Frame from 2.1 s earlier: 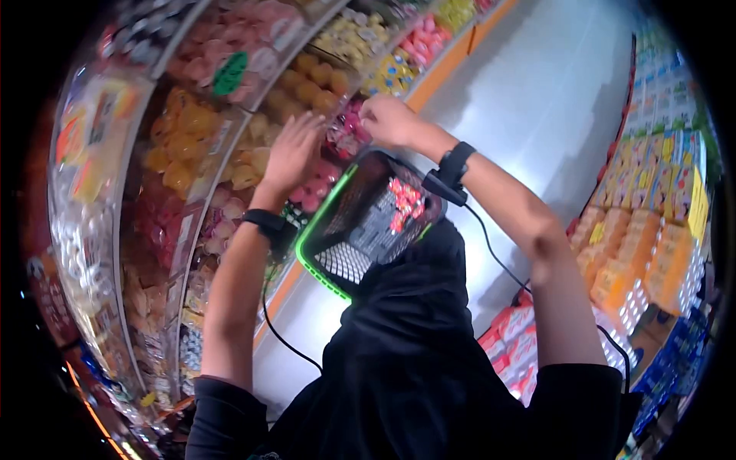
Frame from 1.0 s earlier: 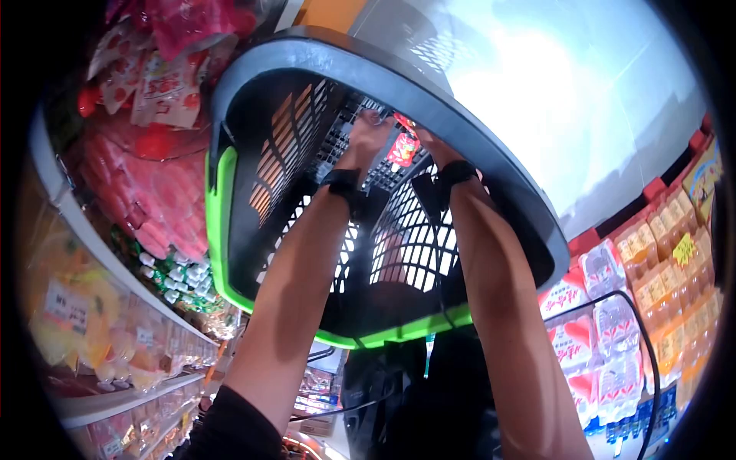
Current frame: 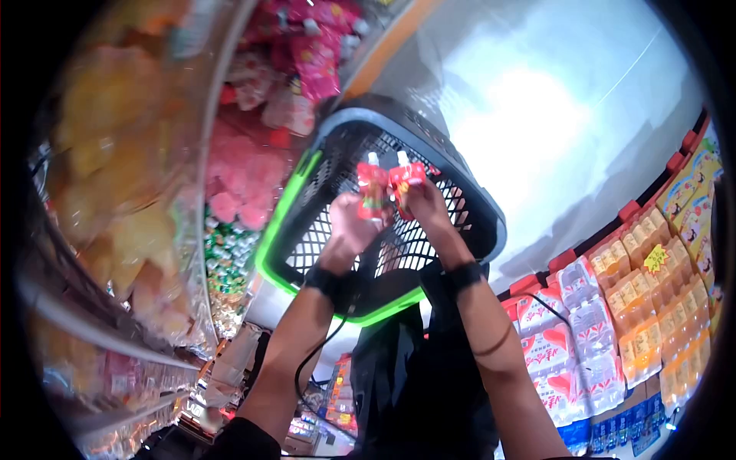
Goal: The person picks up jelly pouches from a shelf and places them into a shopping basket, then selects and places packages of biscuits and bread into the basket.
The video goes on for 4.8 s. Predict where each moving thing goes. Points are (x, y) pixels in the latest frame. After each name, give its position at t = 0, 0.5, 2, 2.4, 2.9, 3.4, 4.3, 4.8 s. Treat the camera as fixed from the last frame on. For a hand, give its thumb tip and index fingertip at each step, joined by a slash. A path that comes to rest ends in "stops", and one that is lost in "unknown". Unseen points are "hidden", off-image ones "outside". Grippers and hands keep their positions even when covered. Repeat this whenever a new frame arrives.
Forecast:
red jelly pouch: (371, 190) outside hidden hidden hidden hidden hidden hidden
red jelly pouches: (406, 182) outside hidden hidden hidden hidden hidden hidden
left hand: (356, 194)/(383, 186) outside unknown
right hand: (406, 186)/(398, 186) outside unknown

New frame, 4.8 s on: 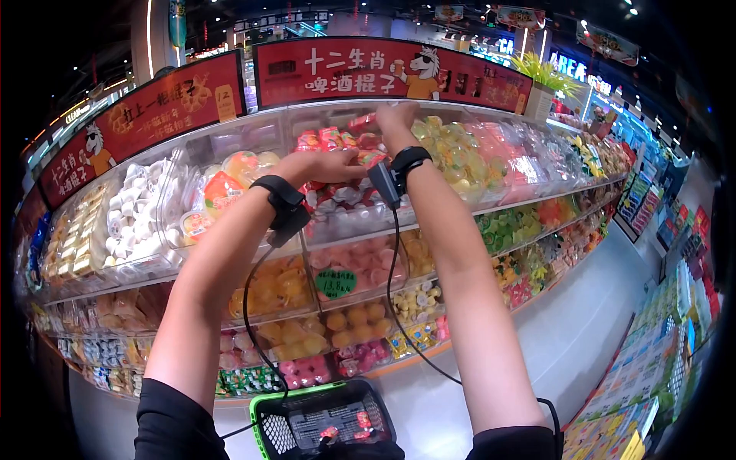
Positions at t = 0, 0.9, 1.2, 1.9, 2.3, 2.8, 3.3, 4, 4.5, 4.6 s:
red jelly pouches: (362, 435) (362, 435) (362, 435) hidden hidden hidden hidden (349, 437) (347, 433) (349, 426)
left hand: (369, 173)/(358, 160) (370, 170)/(363, 164) (372, 174)/(360, 164) (362, 162)/(367, 139) (386, 397)/(393, 382) (321, 423)/(319, 417) (327, 435)/(322, 430) (335, 433)/(331, 429) (336, 423)/(335, 423) (338, 418)/(337, 418)
right hand: (387, 103)/(405, 104) (367, 137)/(372, 133) (366, 141)/(365, 137) (427, 371)/(432, 361) (397, 427)/(410, 420) (362, 428)/(364, 429) (353, 428)/(359, 429) (349, 438)/(360, 433) (347, 436)/(350, 432) (345, 431)/(350, 427)

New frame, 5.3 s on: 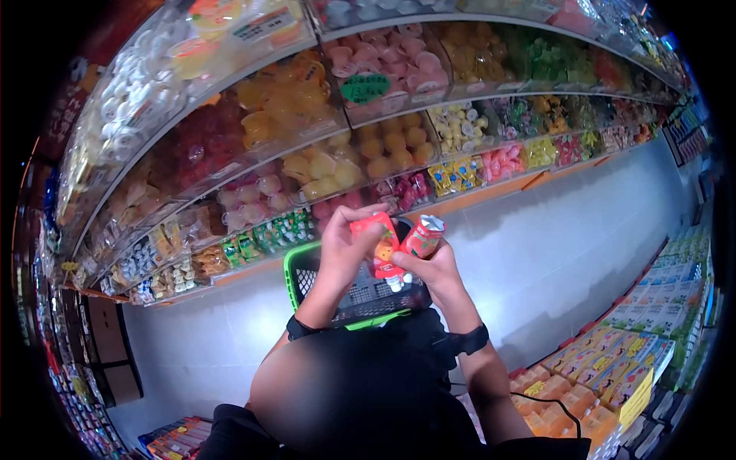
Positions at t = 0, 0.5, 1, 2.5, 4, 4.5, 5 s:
red jelly pouch: (381, 244) (338, 272) (334, 271) (328, 211) outside hidden hidden
red jelly pouches: (423, 238) (384, 261) (385, 284) (375, 201) outside outside outside
left hand: (381, 226)/(372, 219) (343, 271)/(334, 263) (311, 276)/(306, 269) (309, 212)/(302, 200) (266, 8)/outside (232, 36)/(239, 16) (226, 31)/(229, 15)
right hand: (396, 255)/(403, 231) (350, 281)/(359, 261) (351, 280)/(357, 268) (331, 208)/(344, 202) outside outside outside

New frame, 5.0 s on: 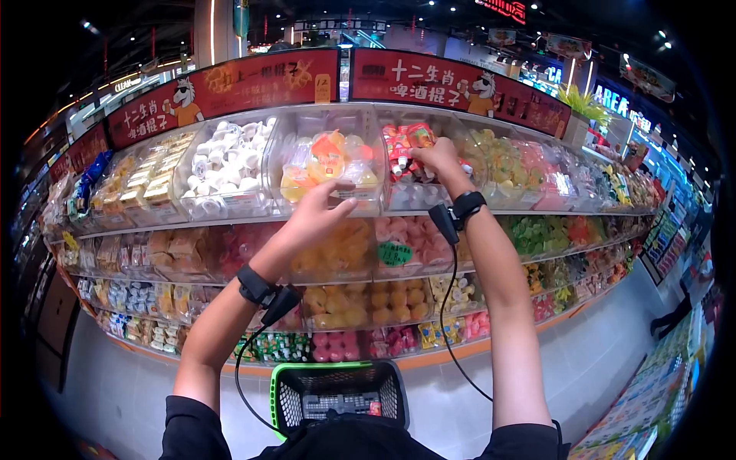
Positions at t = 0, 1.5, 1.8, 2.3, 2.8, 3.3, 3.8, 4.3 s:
left hand: (354, 202)/(352, 186) (413, 178)/(399, 152) (410, 177)/(400, 153) (411, 176)/(402, 147) (412, 180)/(404, 150) (412, 182)/(408, 145) (427, 191)/(441, 158) (379, 351)/(386, 326)
right hand: (416, 151)/(426, 153) (420, 141)/(421, 139) (419, 144)/(415, 135) (419, 145)/(414, 139) (417, 146)/(415, 136) (452, 130)/(452, 140) (449, 258)/(456, 250) (390, 339)/(393, 341)

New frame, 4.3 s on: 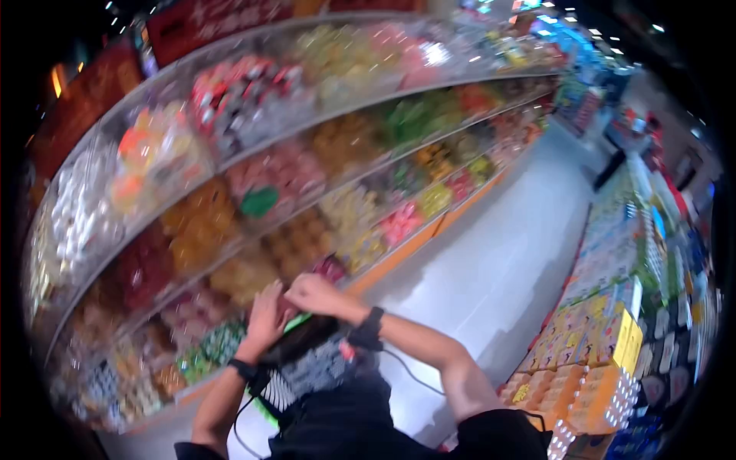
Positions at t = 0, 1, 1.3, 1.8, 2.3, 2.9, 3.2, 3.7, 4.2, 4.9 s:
red jelly pouch: (347, 351) (344, 345) (344, 347) (325, 367) (310, 351) (240, 232) (241, 74) (269, 57) hidden hidden
left hand: (290, 312)/(281, 284) (319, 363)/(313, 361) (321, 368)/(317, 368) (313, 368)/(309, 367) (307, 349)/(307, 349) (226, 252)/(227, 235) (203, 105)/(194, 90) (217, 118)/(205, 81) (220, 118)/(207, 90) (209, 113)/(215, 91)
right hand: (291, 297)/(297, 296) (340, 353)/(344, 353) (340, 354)/(350, 348) (328, 375)/(332, 369) (317, 361)/(313, 347) (251, 236)/(253, 224) (266, 67)/(265, 73) (271, 46)/(271, 53) (277, 55)/(287, 50) (265, 72)/(264, 67)

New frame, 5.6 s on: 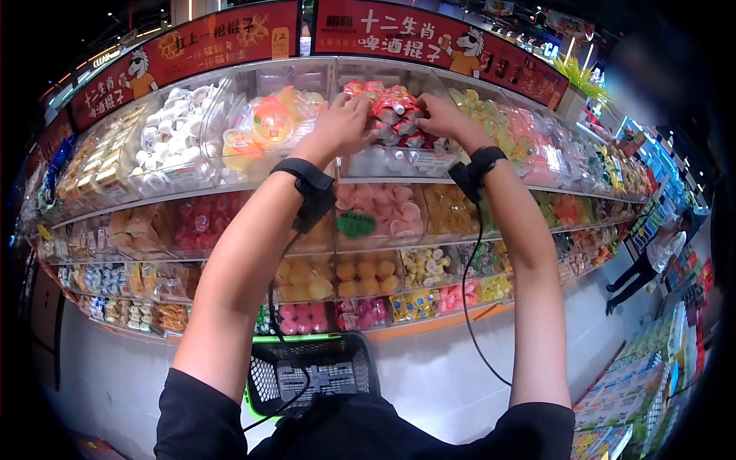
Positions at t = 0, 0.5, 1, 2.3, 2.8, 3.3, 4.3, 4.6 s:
left hand: (375, 132)/(365, 106) (372, 155)/(366, 115) (263, 323)/(257, 303) (203, 366)/(198, 354) (208, 368)/(204, 357) (193, 365)/(189, 353) (196, 436)/(188, 431) (198, 445)/(189, 443)
right hand: (418, 120)/(419, 104) (624, 237)/(643, 208) unknown

